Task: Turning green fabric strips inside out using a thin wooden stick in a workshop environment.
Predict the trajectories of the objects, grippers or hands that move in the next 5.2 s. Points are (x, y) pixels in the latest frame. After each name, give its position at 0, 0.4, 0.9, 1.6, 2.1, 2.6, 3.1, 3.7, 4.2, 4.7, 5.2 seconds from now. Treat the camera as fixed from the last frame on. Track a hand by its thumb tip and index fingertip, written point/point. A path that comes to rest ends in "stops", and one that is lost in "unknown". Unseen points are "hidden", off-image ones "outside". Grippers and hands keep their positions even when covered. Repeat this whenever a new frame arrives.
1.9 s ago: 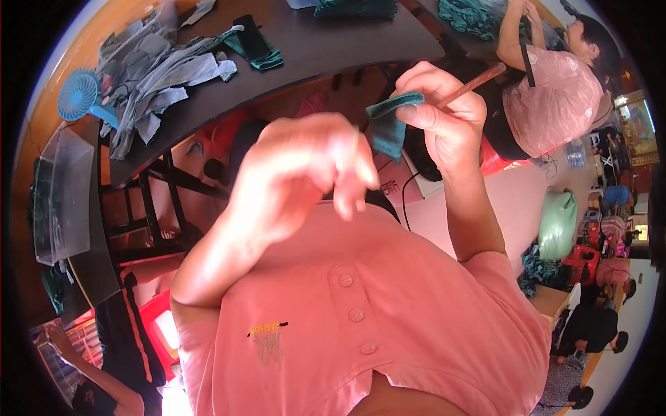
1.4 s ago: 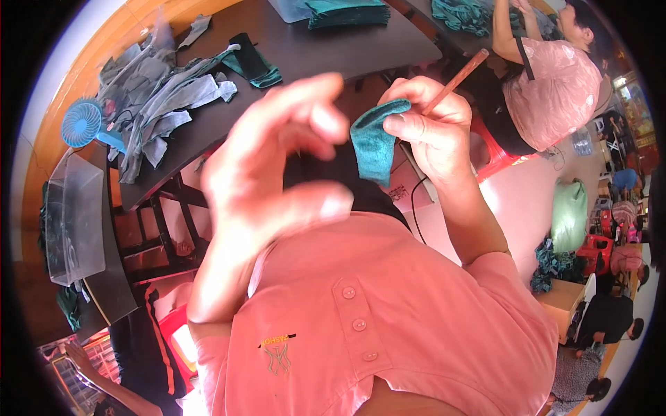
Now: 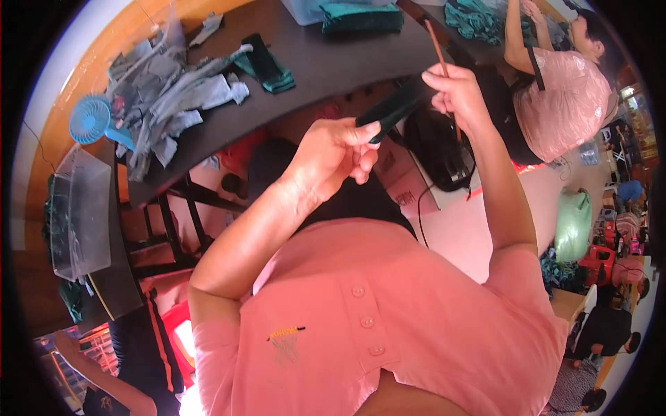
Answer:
green velvet fabric strip: (395, 107) (371, 9) (364, 9) (360, 20) (362, 10) stops
thin wooden stick: (445, 75) outside (409, 10) (393, 29) (361, 127) (351, 158) (337, 125) (318, 109) (319, 113) (331, 123) (330, 119)
green velvet fabric strip: (267, 63) (267, 63) (267, 63) (267, 63) (267, 63) (263, 69) (262, 72) (273, 56) (267, 66) (276, 69) (302, 97)
left hand: (376, 119)/(370, 140) (344, 14)/(339, 28) (325, 13)/(316, 14) (334, 36)/(345, 20) (266, 58)/(257, 62) (262, 62)/(258, 66) (265, 61)/(259, 65) (263, 58)/(262, 63) (261, 61)/(261, 65) (276, 77)/(272, 75) (316, 90)/(304, 60)
right hand: (424, 72)/(427, 76) (408, 3)/(411, 4) (416, 1)/(422, 0) (388, 29)/(379, 16) (364, 118)/(364, 139) (349, 148)/(346, 162) (322, 109)/(319, 119) (298, 86)/(296, 99) (297, 92)/(298, 105) (305, 96)/(305, 108) (340, 107)/(329, 119)

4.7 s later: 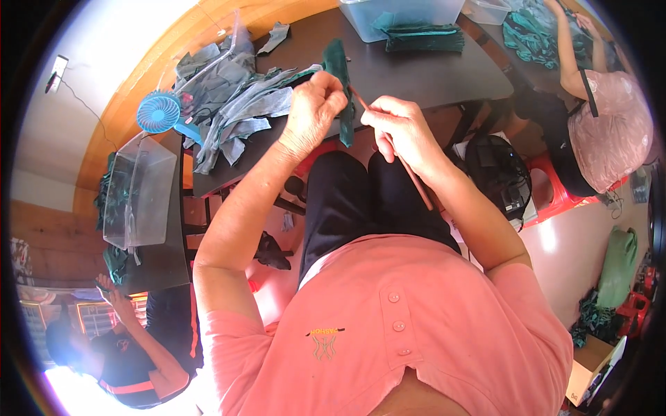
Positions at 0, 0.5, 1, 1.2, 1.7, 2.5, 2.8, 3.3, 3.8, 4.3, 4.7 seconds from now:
thin wooden stick: (391, 144) (390, 141) (396, 146) (397, 148) (404, 155) (421, 150) (422, 153) hidden hidden hidden hidden
green velvet fabric strip: (341, 88) (366, 119) (390, 124) (386, 127) (373, 144) (392, 142) (392, 147) (391, 156) (398, 169) (400, 160) (401, 156)
left hand: (342, 95)/(338, 92) (377, 114)/(367, 84) (411, 128)/(398, 113) (411, 135)/(397, 121) (376, 134)/(372, 120) (366, 130)/(368, 101) (364, 136)/(372, 116) (365, 138)/(365, 113) (381, 139)/(383, 132) (374, 139)/(380, 127) (373, 137)/(379, 121)
right hand: (368, 116)/(368, 127) (400, 130)/(389, 139) (414, 150)/(407, 147) (413, 151)/(406, 149) (409, 160)/(407, 158) (425, 156)/(426, 152) (427, 159)/(425, 155) (417, 162)/(415, 162) (416, 175)/(413, 181) (425, 169)/(424, 172) (431, 166)/(430, 165)

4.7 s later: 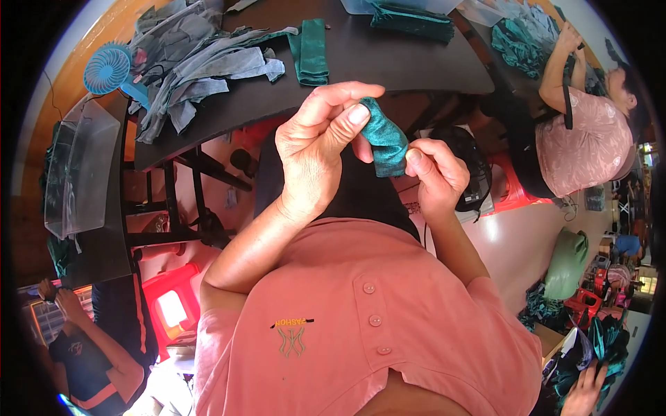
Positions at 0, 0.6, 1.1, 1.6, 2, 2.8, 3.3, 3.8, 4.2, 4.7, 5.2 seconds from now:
green velvet fabric strip: (386, 137) (386, 140) (380, 146) (376, 148) (390, 137) (388, 142) (386, 147) (390, 143) (387, 140) (333, 103) (379, 111)
left hand: (362, 112)/(370, 95) (375, 115)/(385, 107) (376, 117)/(383, 107) (373, 112)/(379, 107) (378, 116)/(388, 109) (379, 114)/(384, 101) (384, 117)/(390, 108) (383, 119)/(392, 110) (378, 119)/(389, 120) (394, 169)/(410, 150) (376, 140)/(354, 89)
right hand: (411, 152)/(408, 151) (408, 153)/(406, 150) (400, 155)/(395, 156) (395, 161)/(388, 165) (410, 152)/(410, 153) (404, 159)/(400, 162) (400, 161)/(396, 161) (402, 157)/(396, 161) (400, 155)/(395, 160) (391, 150)/(387, 157) (399, 145)/(393, 142)

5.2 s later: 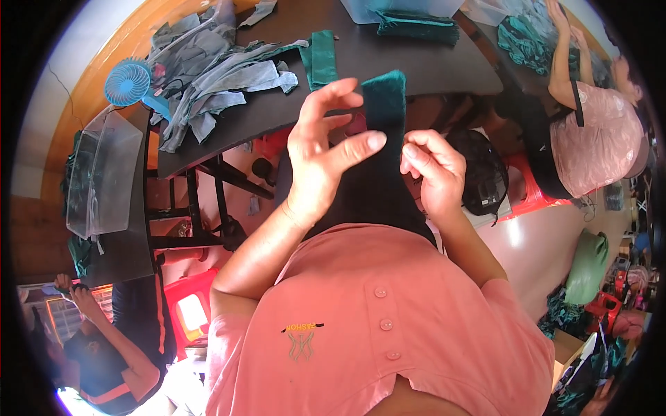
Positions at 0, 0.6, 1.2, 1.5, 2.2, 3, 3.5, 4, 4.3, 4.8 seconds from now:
thin wooden stick: (404, 145) (395, 153) (400, 151) (400, 156) (403, 159) (409, 155) (405, 158) (406, 155) (405, 156) (415, 151)
green velvet fabric strip: (385, 116) (374, 129) (378, 130) (385, 125) (380, 126) (384, 128) (382, 129) (385, 128) (379, 125) (389, 131)
left hand: (382, 144)/(360, 96) (386, 114)/(377, 108) (372, 124)/(376, 117) (363, 118)/(368, 111) (356, 124)/(362, 121) (377, 123)/(380, 120) (390, 122)/(381, 126) (372, 123)/(374, 114) (362, 116)/(368, 105) (362, 123)/(361, 90)
right hand: (408, 149)/(402, 146) (395, 160)/(392, 157) (401, 160)/(401, 152) (402, 164)/(401, 156) (406, 167)/(403, 160) (412, 161)/(412, 153) (407, 165)/(407, 159) (409, 163)/(409, 157) (408, 166)/(408, 161) (419, 157)/(419, 154)

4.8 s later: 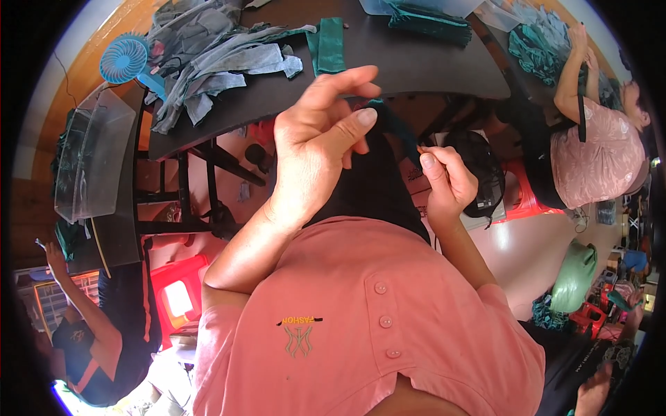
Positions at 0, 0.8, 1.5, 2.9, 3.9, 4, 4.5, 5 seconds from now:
thin wooden stick: (420, 150) hidden hidden (407, 161) hidden hidden hidden hidden
green velvet fabric strip: (398, 127) (382, 137) (375, 151) (384, 141) (379, 145) (377, 146) (371, 158) (370, 156)
left hand: (372, 116)/(374, 82) (358, 123)/(370, 112) (351, 129)/(360, 120) (361, 129)/(374, 119) (355, 130)/(367, 123) (354, 132)/(365, 124) (359, 143)/(369, 143) (353, 137)/(358, 124)
right hand: (424, 156)/(425, 153) (406, 159)/(404, 159) (396, 173)/(394, 175) (406, 167)/(405, 168) (403, 167)/(399, 176) (401, 167)/(398, 178) (389, 178)/(386, 198) (392, 172)/(388, 188)

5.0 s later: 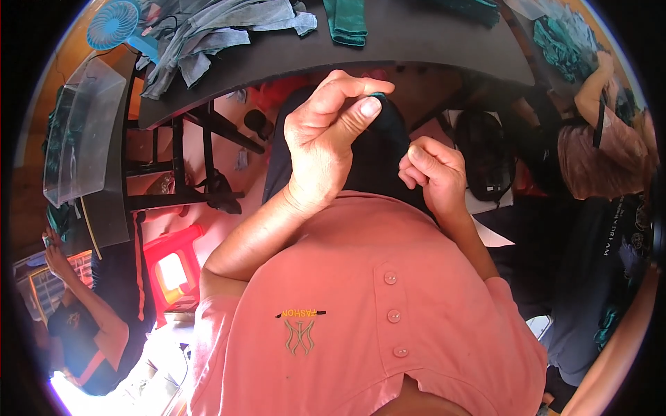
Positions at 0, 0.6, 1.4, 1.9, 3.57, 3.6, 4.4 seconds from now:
green velvet fabric strip: (392, 127) (396, 135) (393, 126) (394, 129) (401, 139) (401, 139) (398, 125)
left hand: (378, 105)/(385, 89) (391, 115)/(400, 107) (381, 111)/(385, 89) (380, 110)/(381, 91) (391, 129)/(392, 112) (391, 129)/(392, 112) (384, 109)/(393, 96)

